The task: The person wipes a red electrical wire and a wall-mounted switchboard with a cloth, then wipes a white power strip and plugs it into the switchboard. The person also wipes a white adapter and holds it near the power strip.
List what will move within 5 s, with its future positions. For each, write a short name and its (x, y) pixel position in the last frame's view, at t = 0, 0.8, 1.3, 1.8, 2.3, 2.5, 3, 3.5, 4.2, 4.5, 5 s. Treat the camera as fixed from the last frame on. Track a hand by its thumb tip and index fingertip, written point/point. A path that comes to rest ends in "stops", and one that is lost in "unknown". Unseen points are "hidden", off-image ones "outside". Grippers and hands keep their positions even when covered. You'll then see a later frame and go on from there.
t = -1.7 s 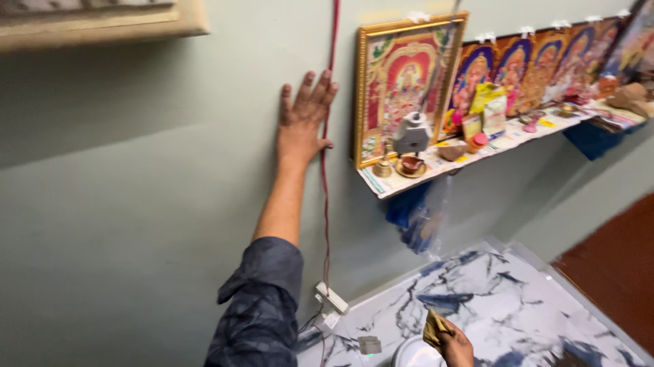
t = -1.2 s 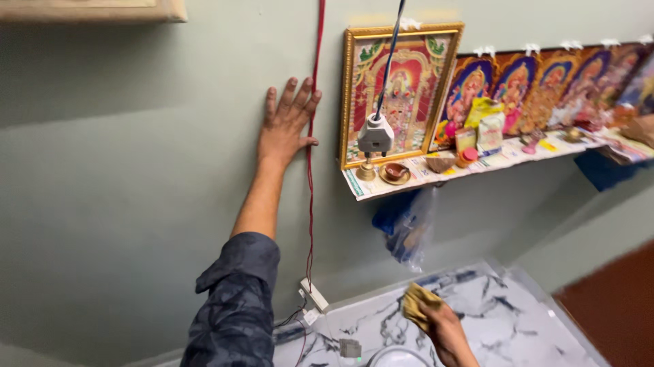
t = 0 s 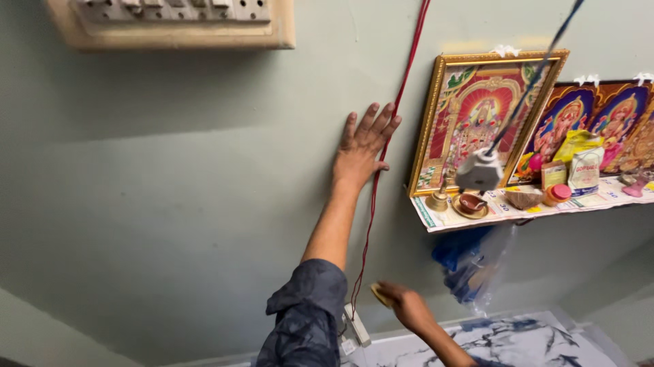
yellow cloth: (381, 295) (386, 244) (370, 207) (358, 219) (362, 226) (362, 227) (362, 227) (362, 228) (360, 214) (351, 256) (370, 255)
red electrical wire: (376, 183) (376, 183) (376, 183) (374, 159) (374, 160) (376, 161) (376, 157) (379, 146) (378, 153) (382, 156) (381, 163)
left hand: (383, 170)/(398, 116) (380, 172)/(392, 118) (377, 171)/(387, 118) (371, 169)/(379, 118) (379, 175)/(389, 123) (381, 174)/(393, 123) (381, 176)/(391, 125) (378, 170)/(387, 120) (380, 170)/(388, 121) (383, 170)/(394, 120) (382, 175)/(393, 126)
right hand: (392, 299)/(379, 287) (397, 252)/(386, 234) (382, 221)/(370, 199) (365, 231)/(358, 210) (376, 240)/(364, 221) (374, 240)/(364, 222) (373, 243)/(363, 221) (374, 241)/(363, 219) (370, 229)/(360, 211) (365, 270)/(353, 255) (375, 264)/(373, 248)

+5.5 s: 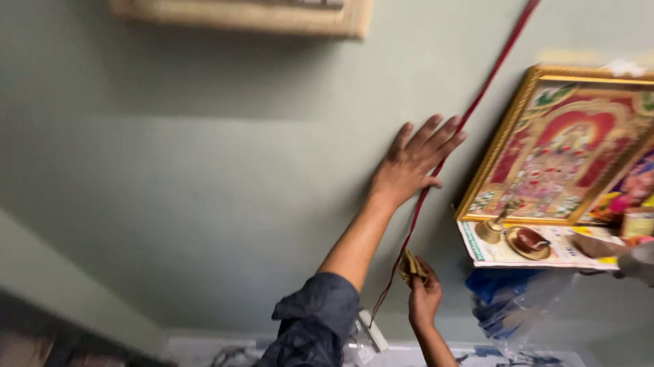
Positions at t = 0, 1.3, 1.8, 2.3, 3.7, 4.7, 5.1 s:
yellow cloth: (411, 267) (391, 303) (390, 288) (402, 340) outside outside outside
red electrical wire: (429, 183) (399, 253) (394, 260) (398, 276) (404, 318) (399, 324) (389, 309)
white power strip: (372, 330) (363, 345) (369, 357) outside outside outside outside
white adapter with red cable: (362, 353) (355, 358) outside outside outside outside outside
left hand: (434, 186)/(464, 135) (377, 303)/(380, 297) (377, 307)/(384, 300) (385, 334)/(386, 326) outside outside outside
right hand: (416, 276)/(418, 259) (393, 304)/(395, 293) (391, 291)/(386, 290) (410, 350)/(404, 337) outside outside outside

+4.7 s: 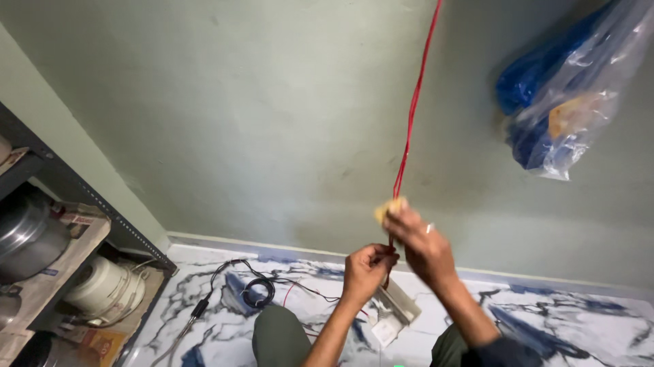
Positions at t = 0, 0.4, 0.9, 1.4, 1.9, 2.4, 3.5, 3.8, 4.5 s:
yellow cloth: (389, 210) (433, 267) (409, 276) (411, 279) (404, 279) (384, 268) (415, 248) (414, 231) (420, 247)
red electrical wire: (410, 127) (400, 131) (404, 136) (397, 144) (386, 151) (407, 152) (413, 128) (410, 113) (410, 111)
white power strip: (399, 302) (382, 266) (391, 268) (376, 277) (366, 285) (358, 271) (371, 261) (374, 249) (381, 223)
white adapter with red cable: (386, 329) (373, 290) (382, 293) (389, 307) (390, 310) hidden (404, 283) (405, 265) (416, 231)
left hand: (391, 256)/(391, 253) (378, 230)/(376, 227) (387, 235)/(384, 231) (371, 251)/(367, 237) (344, 276)/(349, 274) (358, 281)/(353, 263) (348, 247)/(356, 248) (345, 231)/(357, 236) (352, 206)/(362, 214)
right hand: (409, 229)/(390, 219) (443, 272)/(436, 255) (396, 287)/(407, 266) (395, 290)/(396, 270) (392, 286)/(387, 274) (393, 269)/(387, 251) (426, 264)/(409, 241) (419, 247)/(412, 221) (430, 249)/(428, 224)

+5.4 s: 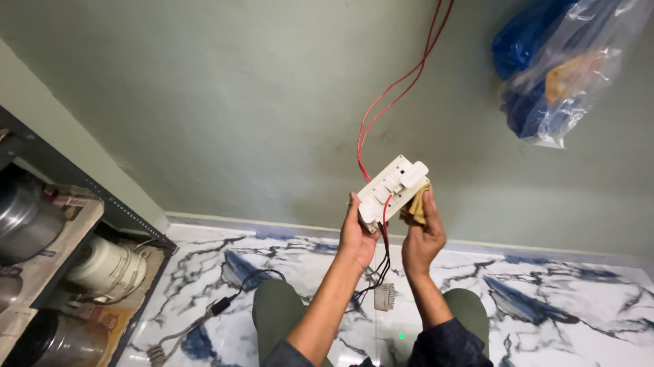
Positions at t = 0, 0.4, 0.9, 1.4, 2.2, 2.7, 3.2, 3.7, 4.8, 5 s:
yellow cloth: (415, 208) (418, 219) (395, 226) (371, 234) (370, 222) (372, 219) (380, 206) (370, 217) (340, 226) (334, 248)
red electrical wire: (404, 87) (398, 85) (396, 81) (393, 87) (385, 82) (396, 76) (391, 69) (417, 74) (405, 60) (407, 65)
white power strip: (389, 192) (375, 194) (376, 199) (366, 210) (340, 229) (339, 226) (339, 221) (340, 233) (338, 221) (338, 219)
white adapter with red cable: (413, 175) (407, 184) (416, 193) (404, 215) (384, 244) (378, 243) (374, 230) (370, 244) hidden hidden
left hand: (350, 196)/(369, 192) (338, 194)/(358, 189) (342, 200)/(358, 196) (332, 211)/(344, 206) (318, 224)/(324, 215) (321, 229)/(323, 216) (340, 244)/(322, 216) (353, 251)/(334, 222) (345, 245)/(326, 220) (335, 238)/(322, 218)
right hand: (411, 224)/(419, 200) (419, 224)/(419, 207) (395, 232)/(387, 220) (384, 247)/(379, 237) (384, 226)/(362, 213) (379, 225)/(363, 214) (388, 220)/(372, 202) (376, 230)/(366, 207) (353, 246)/(331, 231) (356, 257)/(333, 242)

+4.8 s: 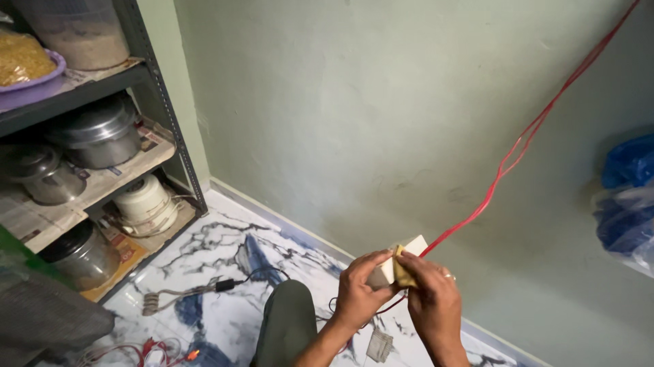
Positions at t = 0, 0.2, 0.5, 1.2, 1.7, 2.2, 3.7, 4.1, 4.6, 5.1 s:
yellow cloth: (403, 267) (387, 286) (460, 268) (456, 271) (432, 287) (398, 293) (465, 281) (442, 267) (458, 285) (435, 296)
red electrical wire: (521, 143) (521, 148) (526, 151) (522, 158) (473, 150) (464, 142) (464, 136) (477, 143) (482, 145) (494, 154)
white power strip: (396, 262) (397, 260) (399, 266) (397, 275) (394, 259) (397, 255) (386, 247) (390, 255) stops
white adapter with red cable: hidden hidden (424, 295) (422, 316) (428, 274) (437, 257) (426, 254) (417, 263) (424, 276) (419, 281)
left hand: (394, 288)/(386, 257) (386, 277)/(383, 253) (393, 283)/(385, 256) (374, 261)/(378, 256) (363, 242)/(370, 246) (368, 245)/(375, 246) (361, 234)/(367, 235) (366, 240)/(371, 242) (363, 244)/(368, 241) (367, 236)/(372, 236)
right hand: (406, 291)/(394, 268) (404, 304)/(390, 280) (464, 285)/(451, 261) (462, 282)/(450, 263) (429, 296)/(440, 270) (402, 304)/(397, 280) (465, 301)/(465, 275) (442, 286)/(436, 268) (466, 296)/(462, 275) (422, 297)/(433, 273)

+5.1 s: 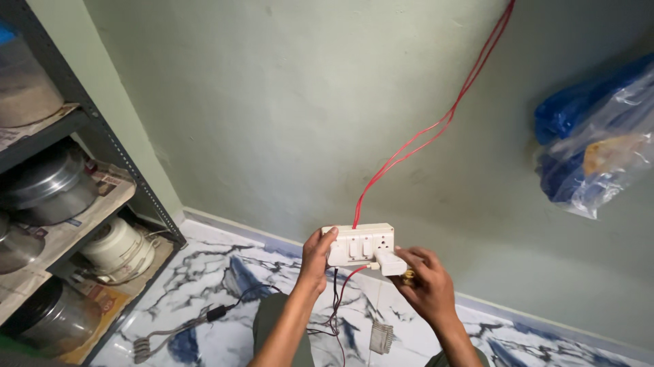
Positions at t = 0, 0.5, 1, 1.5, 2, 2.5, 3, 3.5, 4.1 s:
yellow cloth: (408, 275) (407, 276) (400, 281) (433, 271) (457, 296) (457, 296) (447, 298) (441, 303) (439, 308)
red electrical wire: (439, 126) (447, 124) (448, 121) (425, 118) (451, 131) (434, 120) (435, 125) (430, 130) (439, 131)
white power strip: (359, 244) (361, 247) (360, 249) (353, 242) (375, 251) (385, 229) (385, 215) stops
white adapter with red cable: (390, 264) (393, 265) (387, 267) (413, 258) (439, 281) (441, 281) (431, 286) (426, 293) (423, 297)
left hand: (335, 230)/(341, 228) (339, 230)/(343, 233) (339, 230)/(343, 233) (329, 227)/(335, 228) (356, 232)/(359, 235) (373, 218)/(367, 217) (372, 206)/(363, 202) (371, 211)/(360, 212) (376, 210)/(358, 209)
right hand: (397, 278)/(402, 254) (400, 280)/(395, 254) (400, 278)/(394, 257) (420, 275)/(417, 252) (441, 299)/(442, 273) (440, 290)/(443, 276) (430, 294)/(432, 280) (424, 302)/(427, 287) (423, 303)/(425, 290)

